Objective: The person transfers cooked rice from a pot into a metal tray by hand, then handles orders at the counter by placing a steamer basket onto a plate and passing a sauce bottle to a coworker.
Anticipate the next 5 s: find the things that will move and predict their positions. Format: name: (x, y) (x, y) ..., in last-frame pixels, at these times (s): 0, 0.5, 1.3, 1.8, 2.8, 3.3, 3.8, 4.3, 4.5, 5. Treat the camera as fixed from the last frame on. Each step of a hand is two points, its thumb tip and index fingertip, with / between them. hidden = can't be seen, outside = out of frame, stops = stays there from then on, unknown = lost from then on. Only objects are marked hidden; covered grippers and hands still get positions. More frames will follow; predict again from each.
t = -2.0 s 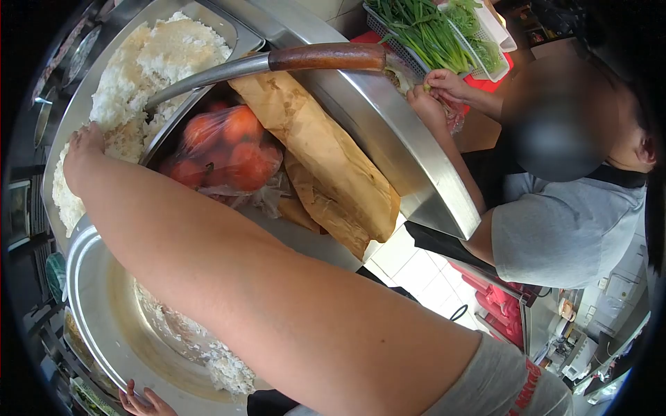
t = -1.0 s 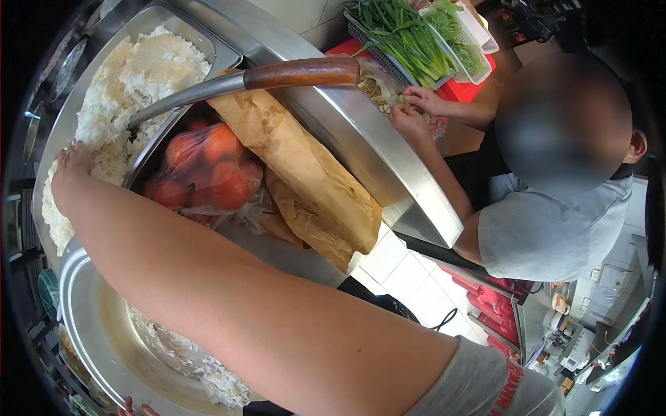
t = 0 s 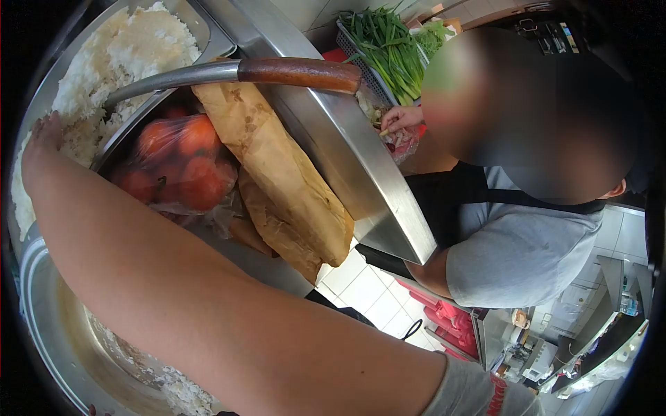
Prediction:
large metal rice pot: (117, 348) (119, 356) (128, 412) outside (123, 403) (124, 396) (124, 405) outside outside (122, 403)
clump of cooked rice: (187, 395) (187, 395) (187, 395) (178, 394) (202, 367) hidden hidden hidden hidden hidden
left hand: (102, 412)/(93, 408) outside/(89, 410) outside unknown
right hand: (40, 197)/(37, 181) (39, 200)/(38, 188) (103, 313)/(91, 294) outside/(164, 412) (165, 388)/(175, 386) unknown

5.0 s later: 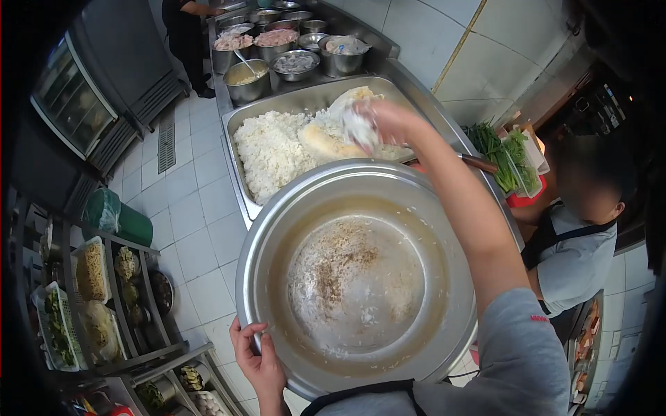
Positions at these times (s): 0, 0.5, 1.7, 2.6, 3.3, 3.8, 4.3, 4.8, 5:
large metal rice pot: (359, 281) (351, 280) (332, 299) (337, 302) (338, 305) (341, 308) (345, 302) stops
left hand: (265, 337)/(264, 328) (266, 336)/(264, 328) (261, 335)/(259, 323) (263, 336)/(260, 324) (257, 335)/(254, 324) (251, 334)/(252, 322) stops
right hand: (349, 112)/(342, 126) (347, 125)/(333, 118) (313, 331)/(301, 325) (311, 261)/(308, 262) (298, 334)/(300, 330) (343, 373)/(345, 371) (339, 354)/(340, 353) (427, 250)/(424, 244) (425, 341)/(422, 340)

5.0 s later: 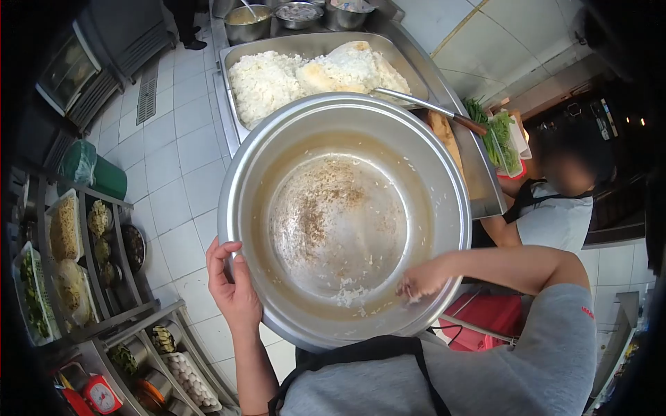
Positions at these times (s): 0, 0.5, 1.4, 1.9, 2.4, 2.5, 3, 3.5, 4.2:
large metal rice pot: (343, 220) (347, 216) (334, 225) (332, 224) (334, 234) (334, 233) (343, 219) (360, 216) (360, 212)
right hand: (412, 287)/(408, 287) (389, 249)/(392, 248) (340, 295)/(350, 294) (324, 301)/(303, 291) (390, 297)/(384, 295) (374, 313)/(373, 312) (408, 295)/(408, 293) (375, 141)/(366, 155) (364, 72)/(353, 68)

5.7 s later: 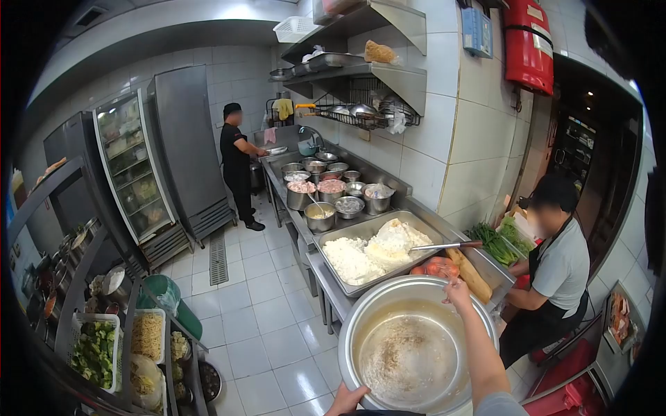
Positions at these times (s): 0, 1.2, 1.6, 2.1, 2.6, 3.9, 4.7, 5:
large metal rice pot: (414, 350) outside outside outside hidden hidden hidden hidden
left hand: (367, 388)/(361, 375) (390, 405)/(404, 404) (471, 397)/(469, 406) (471, 322)/(472, 323) (564, 351)/(565, 352) unknown

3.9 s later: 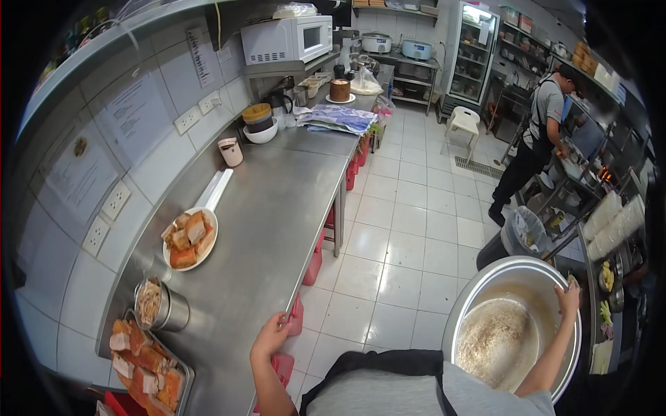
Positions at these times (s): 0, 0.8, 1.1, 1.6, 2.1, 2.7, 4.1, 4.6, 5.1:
large metal rice pot: (510, 333) (505, 236) (497, 196) (475, 150) (464, 124) (439, 100) hidden hidden (409, 83)
bamboo steamer basket of dumplings: (339, 89) (339, 89) (339, 89) (339, 89) (339, 89) (339, 89) (339, 89) (344, 82) (349, 75)
left hand: (289, 327)/(284, 315) (352, 153)/(349, 150) (359, 142)/(356, 142) (357, 102)/(355, 103) (365, 97)/(358, 98) (372, 58)/(372, 58) unknown
right hand: (557, 286)/(571, 280) (548, 216)/(560, 210) (530, 173)/(538, 167) (498, 130)/(506, 125) (486, 110)/(491, 106) (457, 88)/(460, 83) unknown

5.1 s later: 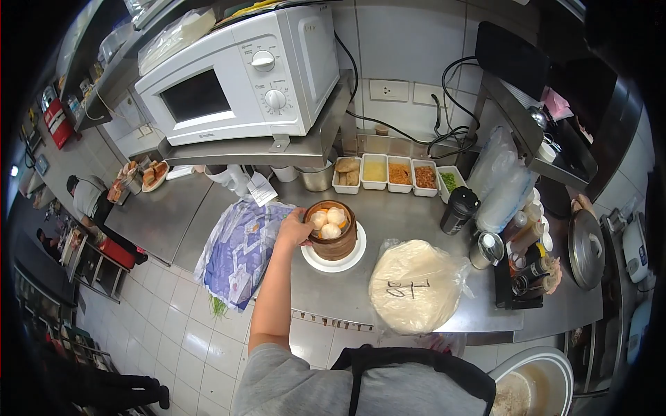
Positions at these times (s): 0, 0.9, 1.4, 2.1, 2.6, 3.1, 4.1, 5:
large metal rice pot: (529, 387) (517, 401) (517, 411) outside outside outside outside hidden
left hand: (311, 224)/(305, 211) (339, 202)/(325, 181) (571, 129)/(557, 100) (565, 136)/(548, 100) (564, 138)/(549, 98) (563, 141)/(550, 99) unknown
right hand: (557, 415)/outside outside outside unknown

